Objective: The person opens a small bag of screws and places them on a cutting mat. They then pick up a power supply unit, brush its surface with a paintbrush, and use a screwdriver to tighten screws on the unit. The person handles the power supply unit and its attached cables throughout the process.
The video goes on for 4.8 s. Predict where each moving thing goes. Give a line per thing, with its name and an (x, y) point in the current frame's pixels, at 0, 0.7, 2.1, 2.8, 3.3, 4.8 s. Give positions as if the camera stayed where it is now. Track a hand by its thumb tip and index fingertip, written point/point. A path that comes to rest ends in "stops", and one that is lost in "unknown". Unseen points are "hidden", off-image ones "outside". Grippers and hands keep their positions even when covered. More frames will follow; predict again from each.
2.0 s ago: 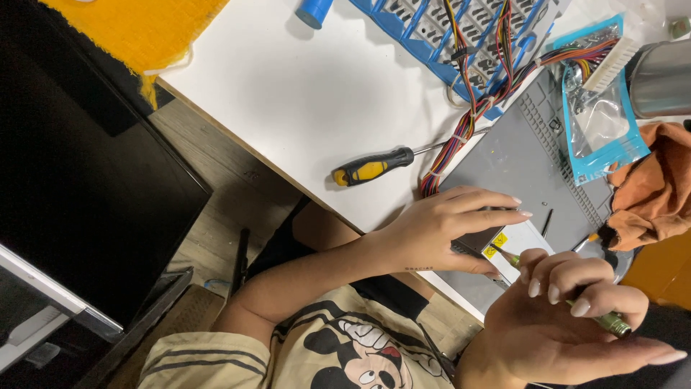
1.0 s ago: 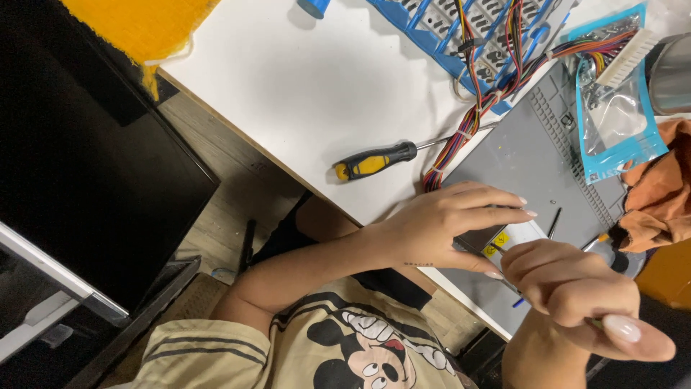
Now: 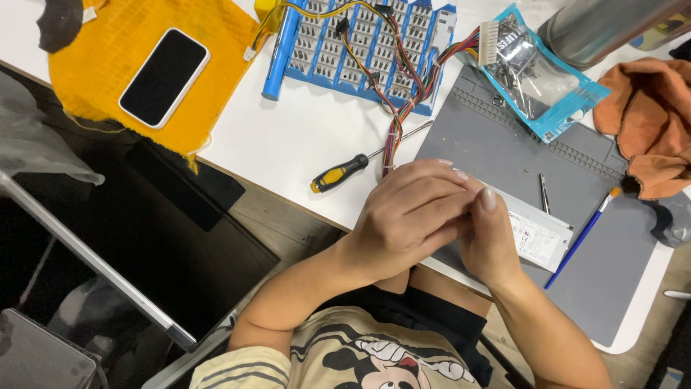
green precision screwdriver: hidden (474, 203) hidden hidden hidden (518, 190)
left hand: (472, 208)/(475, 196) (491, 217)/(494, 198) (503, 213)/(507, 198) (502, 216)/(532, 212) (514, 223)/(534, 204) (458, 208)/(465, 200)
right hand: (485, 190)/(426, 176) (492, 245)/(475, 175) (438, 221)/(446, 199) (460, 211)/(448, 220) (457, 211)/(457, 210) (488, 204)/(496, 181)

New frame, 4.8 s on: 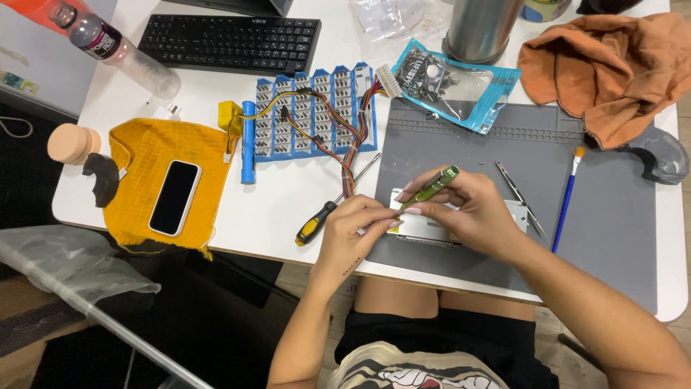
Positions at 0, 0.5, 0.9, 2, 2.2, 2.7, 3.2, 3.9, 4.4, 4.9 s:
green precision screwdriver: (429, 189) (596, 178) (553, 222) (605, 230) (581, 231) (598, 240) (587, 239) (589, 229) (574, 244) (568, 242)
silver power supply unit with cables: (456, 220) (456, 220) (456, 220) (459, 227) (459, 228) (468, 214) (478, 207) (492, 196) (485, 200) (477, 198)
left hand: (398, 220)/(399, 211) (449, 169)/(450, 162) (450, 171)/(443, 155) (469, 256)/(449, 210) (470, 258)/(449, 210) (517, 255)/(503, 203) (536, 250)/(518, 199) (564, 212)/(557, 209) (553, 241)/(531, 187) (548, 239)/(529, 189)
right hand: (411, 209)/(407, 189) (576, 184)/(565, 175) (514, 257)/(529, 198) (571, 233)/(571, 204) (552, 230)/(542, 210) (602, 232)/(584, 239) (585, 239)/(565, 234) (617, 232)/(569, 230) (558, 238)/(558, 275) (569, 248)/(551, 244)

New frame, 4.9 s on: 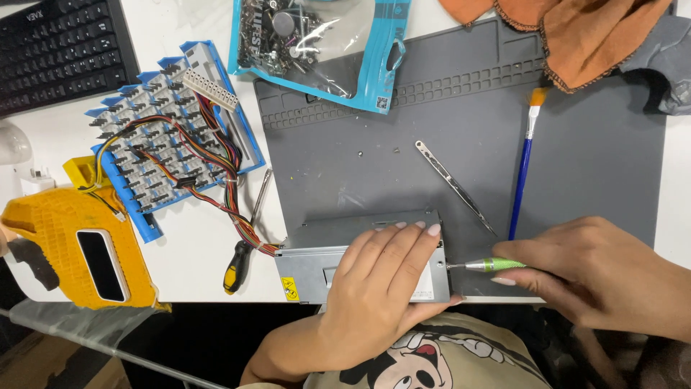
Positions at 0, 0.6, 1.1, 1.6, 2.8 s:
green precision screwdriver: (510, 264) (500, 268) (501, 268) (511, 264) (531, 254)
left hand: (466, 298)/(433, 233) (466, 297)/(437, 233) (469, 297)/(438, 234) (474, 297)/(443, 231) (392, 302)/(354, 263)
right hand: (508, 281)/(491, 264) (496, 282)/(542, 292) (520, 248)/(555, 274) (495, 279)/(495, 271) (499, 256)/(484, 258)

